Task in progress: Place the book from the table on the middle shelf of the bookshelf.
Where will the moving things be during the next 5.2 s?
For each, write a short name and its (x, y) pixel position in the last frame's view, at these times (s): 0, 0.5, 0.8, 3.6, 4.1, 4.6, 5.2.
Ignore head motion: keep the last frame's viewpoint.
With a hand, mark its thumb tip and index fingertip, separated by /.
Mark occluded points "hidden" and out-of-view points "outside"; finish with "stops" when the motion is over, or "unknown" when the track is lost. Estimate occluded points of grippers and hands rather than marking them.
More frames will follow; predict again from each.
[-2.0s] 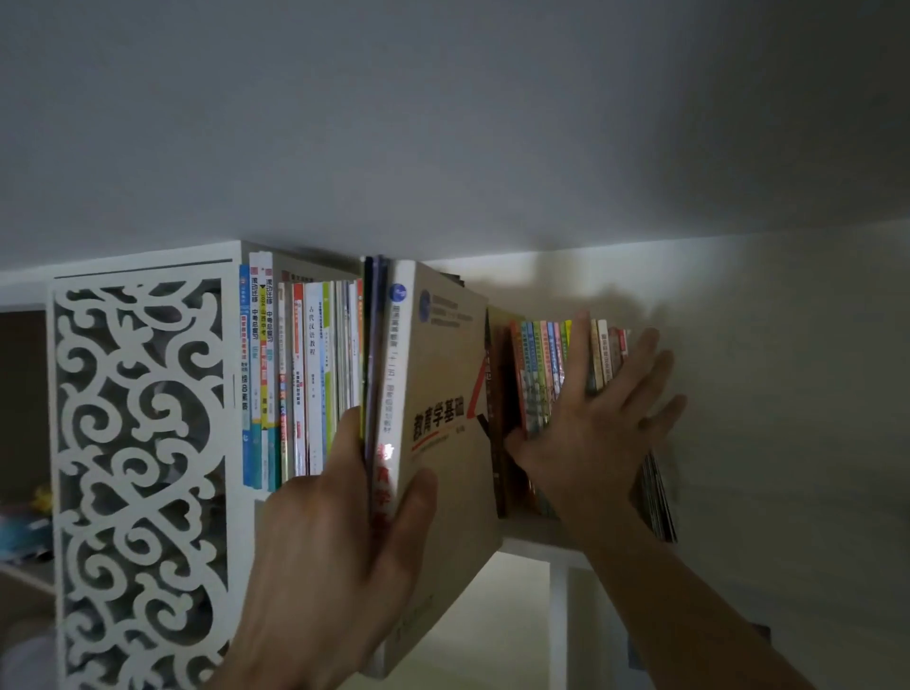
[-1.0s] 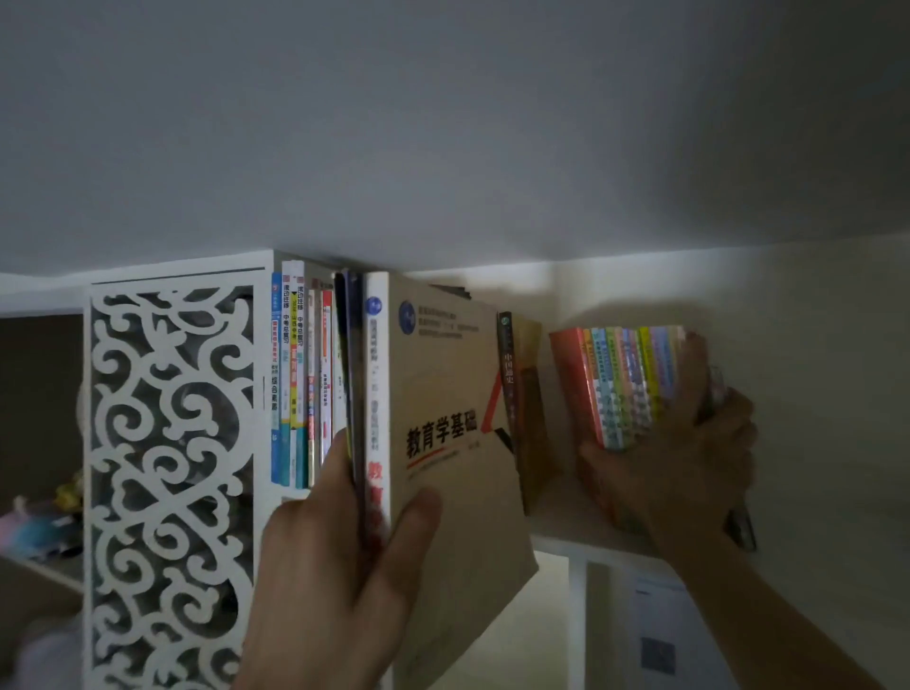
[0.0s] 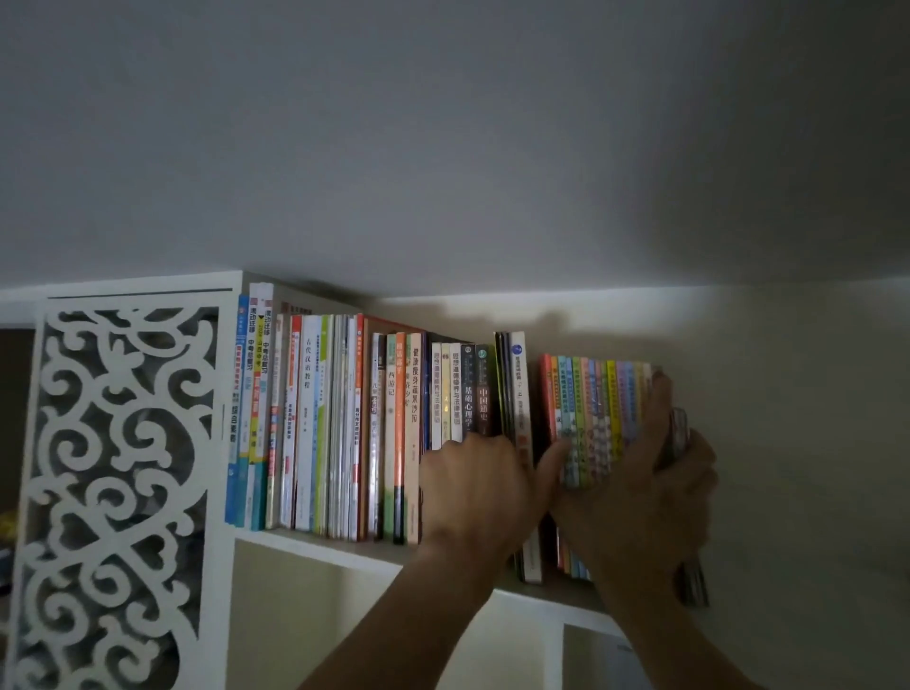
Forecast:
white textbook bundled with thin dark books: (518, 448) (505, 441) (506, 422) hidden hidden hidden hidden
set of small colourful-spined books: (600, 448) (582, 447) (578, 447) (551, 432) (551, 432) hidden hidden
left hand: (562, 437)/(502, 472) (524, 450)/(494, 385) (518, 463)/(486, 418) unknown
right hand: (550, 438)/(665, 385) (518, 462)/(639, 389) (521, 462)/(643, 391) (426, 510)/(510, 387) unknown

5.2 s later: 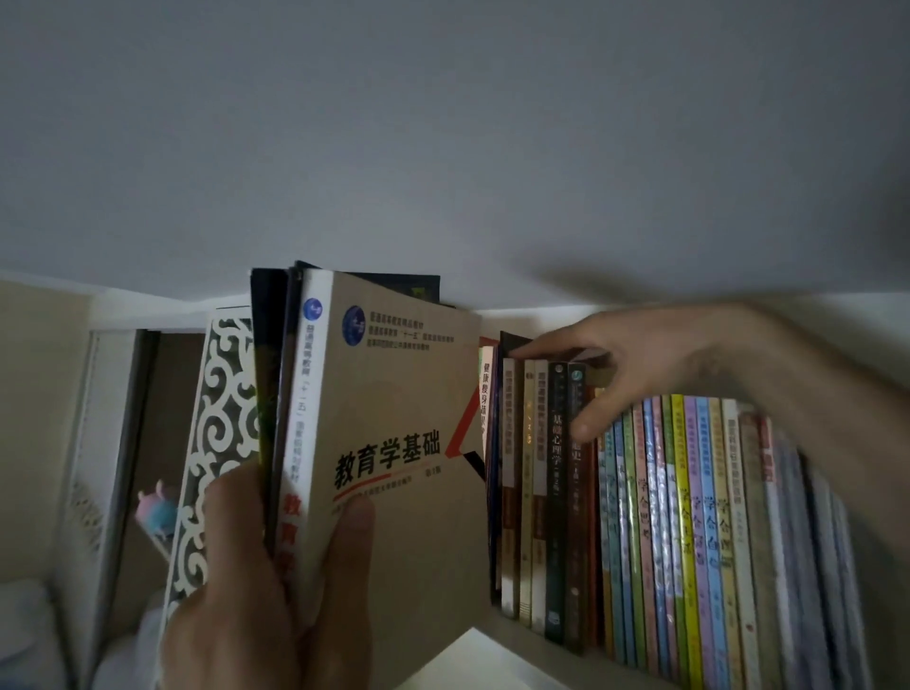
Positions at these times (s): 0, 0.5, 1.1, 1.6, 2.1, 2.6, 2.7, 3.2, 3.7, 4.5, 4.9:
white textbook bundled with thin dark books: hidden hidden hidden (454, 464) (434, 457) (520, 412) (528, 409) (538, 448) (525, 457) (505, 471) (505, 471)
set of small colourful-spined books: hidden hidden hidden (710, 546) (729, 535) (733, 540) (733, 540) (728, 538) (661, 495) stops
group of cream, black and brown textbooks: hidden hidden hidden (586, 502) (600, 506) (602, 505) (601, 508) (599, 505) (559, 496) stops

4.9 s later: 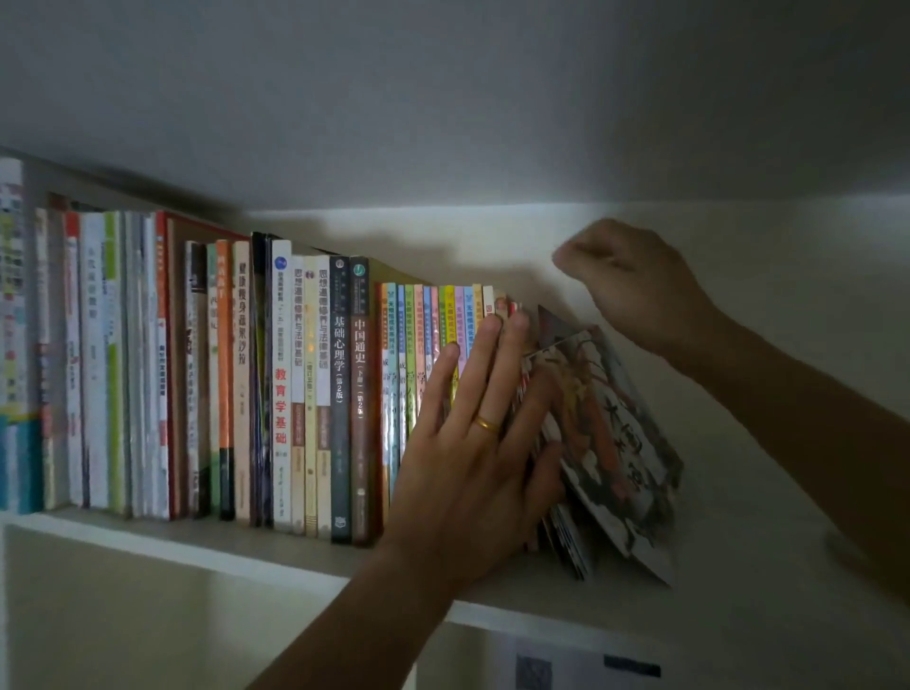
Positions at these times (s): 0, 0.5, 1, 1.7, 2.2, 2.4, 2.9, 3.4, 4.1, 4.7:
Monkey King picture booklet: (614, 448) (607, 460) (626, 444) (611, 433) (656, 391) (634, 423) (616, 490) (606, 463) (603, 438) (708, 409)
left hand: (556, 434)/(540, 364) (607, 488)/(563, 360) (635, 533)/(548, 348) (592, 480)/(554, 361) (573, 465)/(544, 362) (573, 466)/(536, 355) (569, 466)/(529, 357) (585, 472)/(538, 358) (560, 465)/(532, 381) (564, 469)/(548, 420)
right hand: (561, 245)/(558, 260) (603, 577)/(587, 434) (604, 486)/(600, 462) (614, 503)/(600, 465) (661, 347)/(701, 377) (622, 392)/(642, 390) (581, 554)/(577, 446) (573, 481)/(575, 464) (582, 522)/(566, 509) (740, 447)/(730, 465)

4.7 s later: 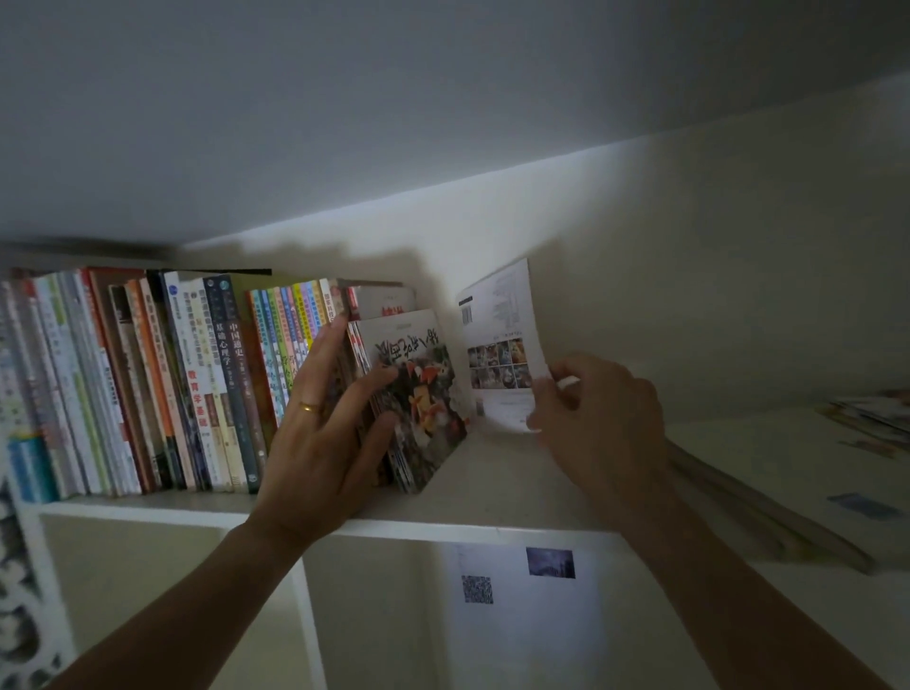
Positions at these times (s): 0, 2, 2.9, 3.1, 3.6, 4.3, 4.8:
Monkey King picture booklet: (503, 349) (488, 380) (590, 340) (589, 357) (607, 323) (517, 354) (482, 382)
Pigsy watermelon picture booklet: (417, 396) (369, 350) (514, 314) (521, 341) hidden hidden hidden
golden axe picture booklet: hidden hidden (420, 396) (415, 396) (413, 358) (396, 338) (452, 291)
left hand: (390, 413)/(389, 378) (440, 433)/(455, 408) (399, 392)/(367, 387) (383, 387)/(369, 379) (394, 267)/(411, 254) (517, 256)/(541, 235) (387, 292)/(418, 277)
right hand: (541, 374)/(542, 391) (526, 372)/(530, 367) (611, 298)/(617, 283) (587, 311)/(579, 308) (642, 286)/(649, 291) (528, 302)/(521, 284) (508, 341)/(518, 322)

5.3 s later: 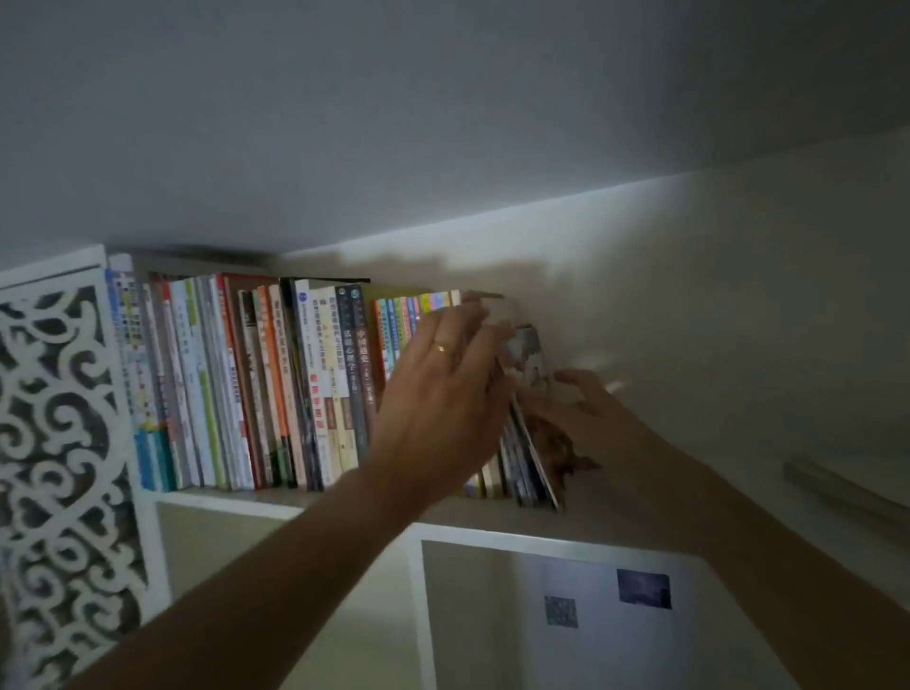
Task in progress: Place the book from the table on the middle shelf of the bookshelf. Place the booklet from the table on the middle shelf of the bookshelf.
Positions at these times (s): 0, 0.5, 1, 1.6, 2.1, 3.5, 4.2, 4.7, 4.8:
Monkey King picture booklet: (540, 427) (512, 406) (512, 415) (514, 421) (514, 421) hidden hidden hidden hidden
left hand: (505, 369)/(502, 331) (466, 428)/(453, 360) (378, 367)/(346, 313) (310, 376)/(299, 332) (333, 532)/(316, 466) outside outside outside outside
right hand: (518, 401)/(545, 388) (500, 506)/(522, 434) (488, 502)/(522, 444) (501, 446)/(520, 432) (500, 522)/(538, 487) outside outside outside outside

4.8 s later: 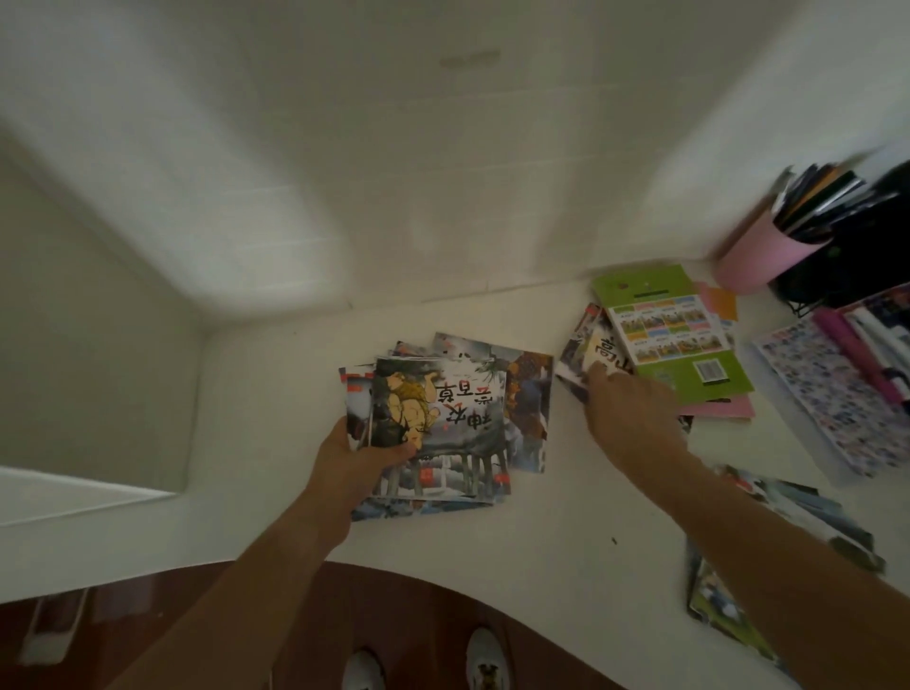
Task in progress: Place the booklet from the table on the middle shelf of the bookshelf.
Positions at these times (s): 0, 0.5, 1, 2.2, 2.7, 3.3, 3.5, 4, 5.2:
picture booklets with mountain and red-robed musician cover: (604, 363) (459, 445) (444, 467) (567, 496) (644, 501) (572, 517) (562, 512) (645, 468) (686, 508)
picture booklet with yellow herbalist figure: (438, 427) hidden hidden (419, 450) (435, 456) (509, 468) (487, 522) (548, 468) hidden
picture booklets with blue sea cover: (361, 427) (371, 432) (337, 439) (344, 475) stops
picture booklet with orange giant figure: hidden hidden hidden hidden hidden (432, 450) (438, 447) (467, 450) hidden
left hand: (420, 443)/(396, 414) (424, 451)/(404, 425) (372, 448)/(372, 449) (431, 561)/(472, 482) (497, 585)/(465, 498) (511, 569)/(522, 562) (462, 541)/(476, 519) (471, 480)/(414, 429) (472, 535)/(461, 508)
right hand: (597, 386)/(599, 383) (471, 458)/(487, 420) (472, 465)/(504, 410) (589, 483)/(601, 463) (677, 508)/(677, 499) (593, 485)/(603, 473) (578, 480)/(570, 451) (664, 459)/(653, 434) (714, 512)/(715, 489)

